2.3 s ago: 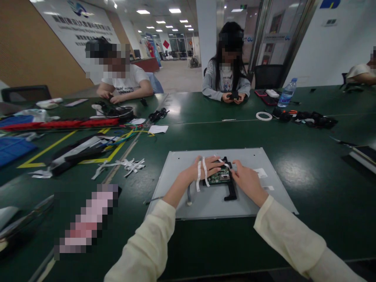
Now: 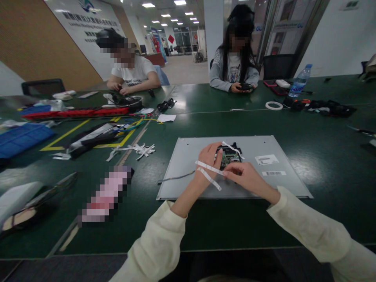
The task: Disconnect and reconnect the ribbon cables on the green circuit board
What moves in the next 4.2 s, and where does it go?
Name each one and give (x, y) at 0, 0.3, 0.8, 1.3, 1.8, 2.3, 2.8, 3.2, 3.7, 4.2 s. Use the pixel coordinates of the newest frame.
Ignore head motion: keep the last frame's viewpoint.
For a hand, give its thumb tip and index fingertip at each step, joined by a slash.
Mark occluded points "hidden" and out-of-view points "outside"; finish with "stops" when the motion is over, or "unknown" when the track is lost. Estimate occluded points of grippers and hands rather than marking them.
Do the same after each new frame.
white tape strip: (209, 168) (209, 169) (240, 164) (242, 167) (243, 170) stops
white tape strip: (210, 179) (210, 178) (210, 182) (219, 187) (223, 193) (223, 193) (224, 193) (225, 193) (224, 189) (221, 190)
left hand: (221, 150)/(223, 145) (220, 150)/(220, 144) (226, 154)/(229, 150) (235, 167)/(238, 163) (235, 169)/(235, 167) (235, 169)/(235, 167) (235, 170)/(235, 167) (236, 172)/(235, 168) (236, 172)/(233, 169) (230, 172)/(229, 167)
right hand: (224, 174)/(224, 178) (225, 173)/(225, 177) (252, 160)/(257, 168) (247, 164)/(253, 171) (248, 167)/(253, 173) (249, 166)/(254, 172) (249, 167)/(254, 173) (247, 169)/(253, 174) (247, 169)/(255, 172) (254, 168)/(258, 169)

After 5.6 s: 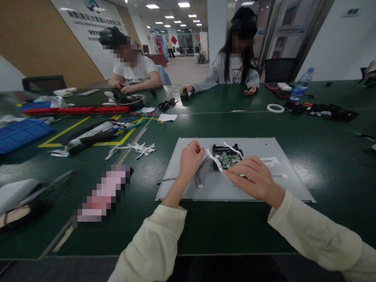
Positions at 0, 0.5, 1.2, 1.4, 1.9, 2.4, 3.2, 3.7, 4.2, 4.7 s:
gray metal display panel: (231, 168) (231, 168) (231, 168) (231, 168) (231, 168) (231, 168) (231, 168) (233, 167) (256, 160) (287, 160)
green circuit board in black frame: (227, 159) (227, 159) (227, 159) (227, 159) (227, 159) (227, 159) (227, 159) (227, 159) (246, 150) (275, 146)
white tape strip: (234, 150) (234, 150) (234, 150) (234, 150) (234, 150) (234, 150) (234, 150) (234, 150) (255, 144) (286, 144)
white tape strip: hidden (246, 173) (246, 173) (246, 173) (246, 173) (246, 173) (246, 173) (246, 173) (256, 165) (279, 162)
white tape strip: (215, 161) (207, 155) (208, 159) (210, 155) (209, 159) (209, 160) (210, 158) (210, 158) (229, 143) (259, 136)
left hand: (203, 150)/(201, 151) (201, 163)/(203, 162) (207, 157)/(211, 154) (208, 158)/(213, 147) (207, 163)/(212, 150) (210, 166)/(211, 151) (198, 146)/(200, 142) stops
right hand: (232, 178)/(224, 178) (213, 165)/(210, 164) (212, 168)/(212, 168) (212, 169)/(211, 168) (204, 185)/(207, 176) (203, 191)/(206, 180) (203, 206)/(192, 200) (204, 198)/(194, 186) (215, 170)/(210, 162) (239, 150)/(237, 144)

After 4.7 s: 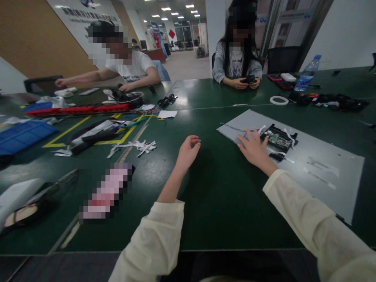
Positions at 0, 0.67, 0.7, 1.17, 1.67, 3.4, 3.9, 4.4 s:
gray metal display panel: (291, 154) (322, 156) (323, 156) (326, 155) (334, 153) (339, 151) stops
green circuit board in black frame: (278, 139) (312, 142) (313, 142) (318, 141) (331, 141) hidden hidden (292, 123)
white tape strip: (290, 137) (326, 141) (327, 141) (331, 139) (346, 139) hidden hidden (309, 119)
white tape strip: (283, 156) (315, 160) (316, 161) hidden hidden hidden hidden (297, 139)
white tape strip: (261, 130) (293, 131) (295, 131) hidden hidden hidden hidden hidden
left hand: (200, 144)/(199, 138) (202, 146)/(201, 140) (202, 146)/(201, 140) (204, 148)/(204, 142) stops
right hand: (240, 145)/(239, 138) (265, 141)/(265, 134) (265, 142)/(265, 134) (277, 138)/(276, 132) (289, 137)/(295, 132) unknown

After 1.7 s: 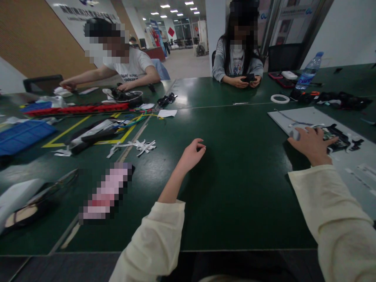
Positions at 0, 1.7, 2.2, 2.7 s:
green circuit board in black frame: (334, 139) hidden hidden (294, 121)
white tape strip: (349, 138) hidden hidden (311, 117)

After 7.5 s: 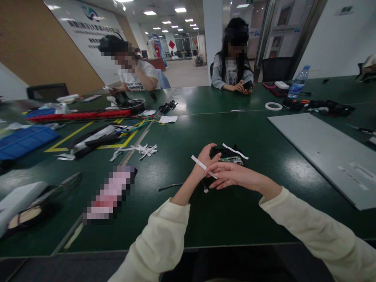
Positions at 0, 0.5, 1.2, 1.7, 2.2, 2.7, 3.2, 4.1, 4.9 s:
gray metal display panel: (328, 154) (328, 154) (328, 153) (328, 151) (319, 149) (291, 152) (268, 157) (245, 165) (240, 167)
green circuit board in black frame: (230, 160) (229, 162) (230, 161) (229, 158) (231, 156) (232, 154) (231, 149) (230, 152) (239, 158)
white tape strip: (236, 151) (236, 151) (236, 150) (235, 147) (237, 145) (238, 142) (237, 138) (236, 142) (243, 147)
white tape strip: hidden (246, 174) (246, 174) (245, 169) (248, 168) (249, 166) (248, 162) (247, 163) (253, 170)
white tape strip: (203, 166) (204, 169) (204, 170) (202, 167) (202, 167) (202, 167) (198, 165) (201, 166) (211, 169)
left hand: (219, 154)/(217, 146) (225, 172)/(220, 144) (226, 174)/(222, 145) (225, 169)/(220, 141) (226, 168)/(221, 140) (227, 166)/(222, 137) (224, 163)/(218, 133) (225, 164)/(218, 137) (233, 169)/(229, 143)
right hand: (214, 175)/(206, 173) (265, 141)/(258, 138) (293, 144)/(299, 141) (287, 145)/(296, 141) (281, 148)/(286, 140) (263, 164)/(262, 148) (256, 188)/(248, 167) (259, 205)/(243, 198) (266, 163)/(260, 164)

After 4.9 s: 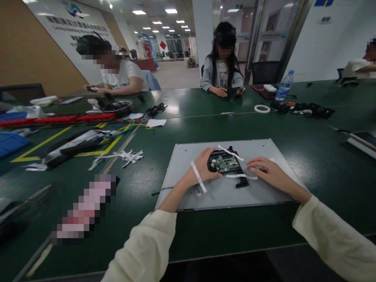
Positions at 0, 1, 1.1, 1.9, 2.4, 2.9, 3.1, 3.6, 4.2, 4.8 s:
white tape strip: (199, 177) (201, 176) (201, 176) (200, 174) (215, 168) (217, 168) (217, 167) (219, 165) (217, 165) (218, 174)
left hand: (220, 176)/(217, 149) (223, 177)/(218, 148) (223, 177)/(218, 148) (222, 175)/(218, 144) (227, 156)/(232, 149) (228, 156)/(232, 149) (229, 156)/(232, 150) (228, 154)/(231, 151) (228, 152)/(229, 145) (235, 162)/(239, 155)
right hand: (253, 169)/(248, 169) (250, 170)/(247, 172) (252, 169)/(248, 167) (248, 161)/(244, 161) (250, 160)/(244, 160) (249, 162)/(243, 162) (249, 162)/(243, 162) (249, 165)/(242, 164) (256, 161)/(250, 161) (248, 178)/(248, 177)

